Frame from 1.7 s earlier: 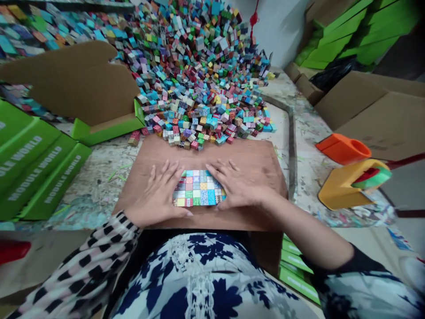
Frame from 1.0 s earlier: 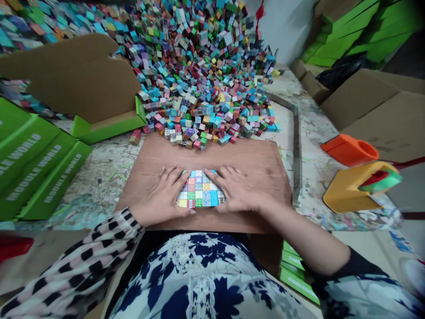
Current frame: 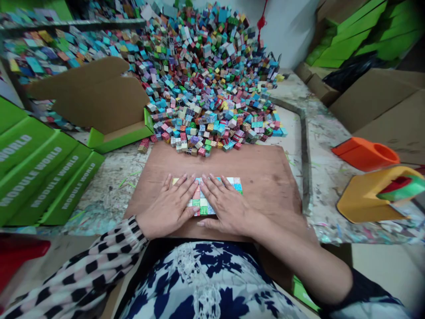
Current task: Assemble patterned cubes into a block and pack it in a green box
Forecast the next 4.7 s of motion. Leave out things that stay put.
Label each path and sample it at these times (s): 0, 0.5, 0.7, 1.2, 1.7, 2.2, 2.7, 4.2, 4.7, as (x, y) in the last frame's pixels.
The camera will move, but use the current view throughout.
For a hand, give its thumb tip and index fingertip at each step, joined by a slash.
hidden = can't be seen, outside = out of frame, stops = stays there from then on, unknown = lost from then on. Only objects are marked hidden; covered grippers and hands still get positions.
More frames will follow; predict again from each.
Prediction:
left hand: (197, 209)/(199, 184) (197, 217)/(201, 177) (197, 215)/(202, 178) (196, 215)/(197, 171) (164, 181)/(170, 167) (167, 183)/(170, 169) (183, 189)/(173, 168) (190, 222)/(197, 178) (195, 222)/(198, 176)
right hand: (196, 227)/(197, 186) (204, 219)/(202, 176) (204, 217)/(202, 176) (208, 210)/(206, 168) (245, 183)/(239, 164) (237, 184)/(232, 167) (221, 195)/(221, 171) (215, 216)/(200, 181) (213, 215)/(201, 181)

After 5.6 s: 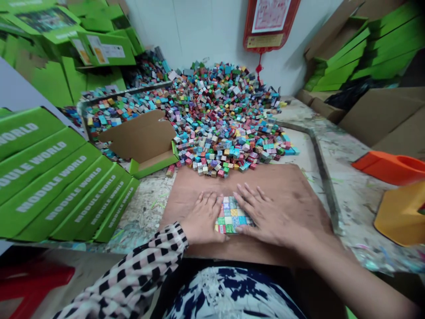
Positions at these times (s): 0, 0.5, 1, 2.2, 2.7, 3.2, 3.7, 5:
green Module World box with hinged lid: (147, 152) (147, 152) (147, 152) (147, 152) (147, 152) (147, 152) (147, 152) (170, 134)
left hand: (228, 240)/(223, 198) (214, 210)/(212, 190) (194, 205)/(194, 192) (205, 206)/(200, 191) (205, 206)/(201, 191) (220, 238)/(215, 193) (216, 233)/(218, 200) (185, 154)/(184, 155)
right hand: (235, 231)/(232, 196) (224, 225)/(224, 196) (211, 226)/(212, 197) (264, 193)/(253, 182) (259, 196)/(250, 183) (230, 238)/(219, 191) (227, 236)/(213, 197) (229, 243)/(220, 204)

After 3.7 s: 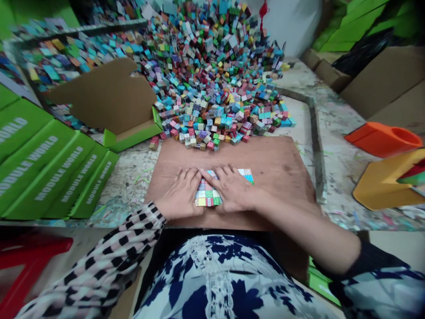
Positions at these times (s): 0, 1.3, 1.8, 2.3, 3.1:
green Module World box with hinged lid: (121, 118) (144, 94) (236, 141) hidden (244, 213)
left hand: (202, 206)/(205, 174) (166, 123)/(165, 124) (212, 186)/(195, 195) unknown
right hand: (214, 208)/(200, 171) (215, 215)/(206, 178) (271, 161)/(271, 127) unknown

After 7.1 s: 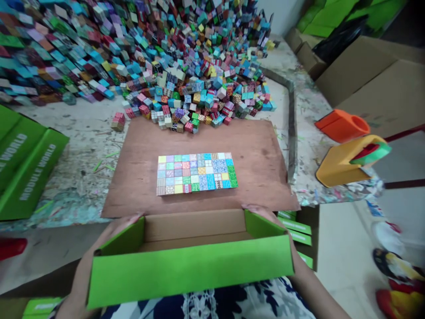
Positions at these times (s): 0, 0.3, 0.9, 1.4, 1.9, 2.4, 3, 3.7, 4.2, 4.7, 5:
green Module World box with hinged lid: hidden (192, 200) (198, 189) (200, 190) (197, 190) (198, 189) (196, 191) (195, 190) stops

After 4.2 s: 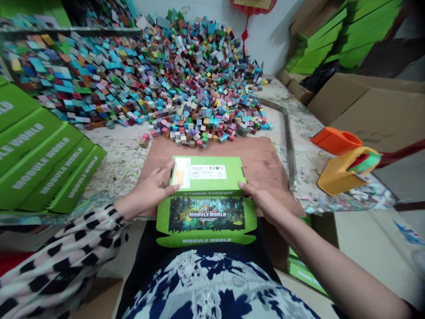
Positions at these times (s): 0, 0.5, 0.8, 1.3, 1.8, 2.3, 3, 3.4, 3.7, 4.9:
green Module World box with hinged lid: (207, 190) (206, 190) (206, 190) (208, 191) (208, 191) (208, 191) (208, 192) (208, 191) (207, 192) (157, 299)
left hand: (182, 185)/(174, 159) (178, 187)/(181, 169) (179, 187)/(182, 170) (181, 187)/(184, 171) (186, 189)/(183, 170) (188, 191)/(183, 170) (218, 230)/(220, 242) (209, 222)/(220, 238) (207, 221)/(219, 238) unknown
right hand: (238, 182)/(231, 181) (236, 185)/(235, 186) (214, 185)/(215, 164) (202, 185)/(206, 163) (194, 170)/(199, 164) (194, 170)/(200, 166) (192, 169)/(197, 163) (192, 169)/(197, 163) (191, 170)/(197, 162) (130, 296)/(154, 253)

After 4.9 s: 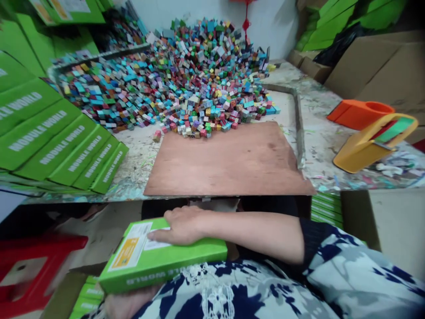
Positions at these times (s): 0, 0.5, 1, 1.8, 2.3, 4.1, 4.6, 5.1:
green Module World box with hinged lid: (166, 253) (142, 232) (193, 160) (205, 170) (204, 168) (199, 150) (201, 153) (201, 154)
right hand: (143, 242)/(165, 223) (137, 265)/(126, 222) (196, 166)/(180, 166) (234, 139)/(236, 130) unknown

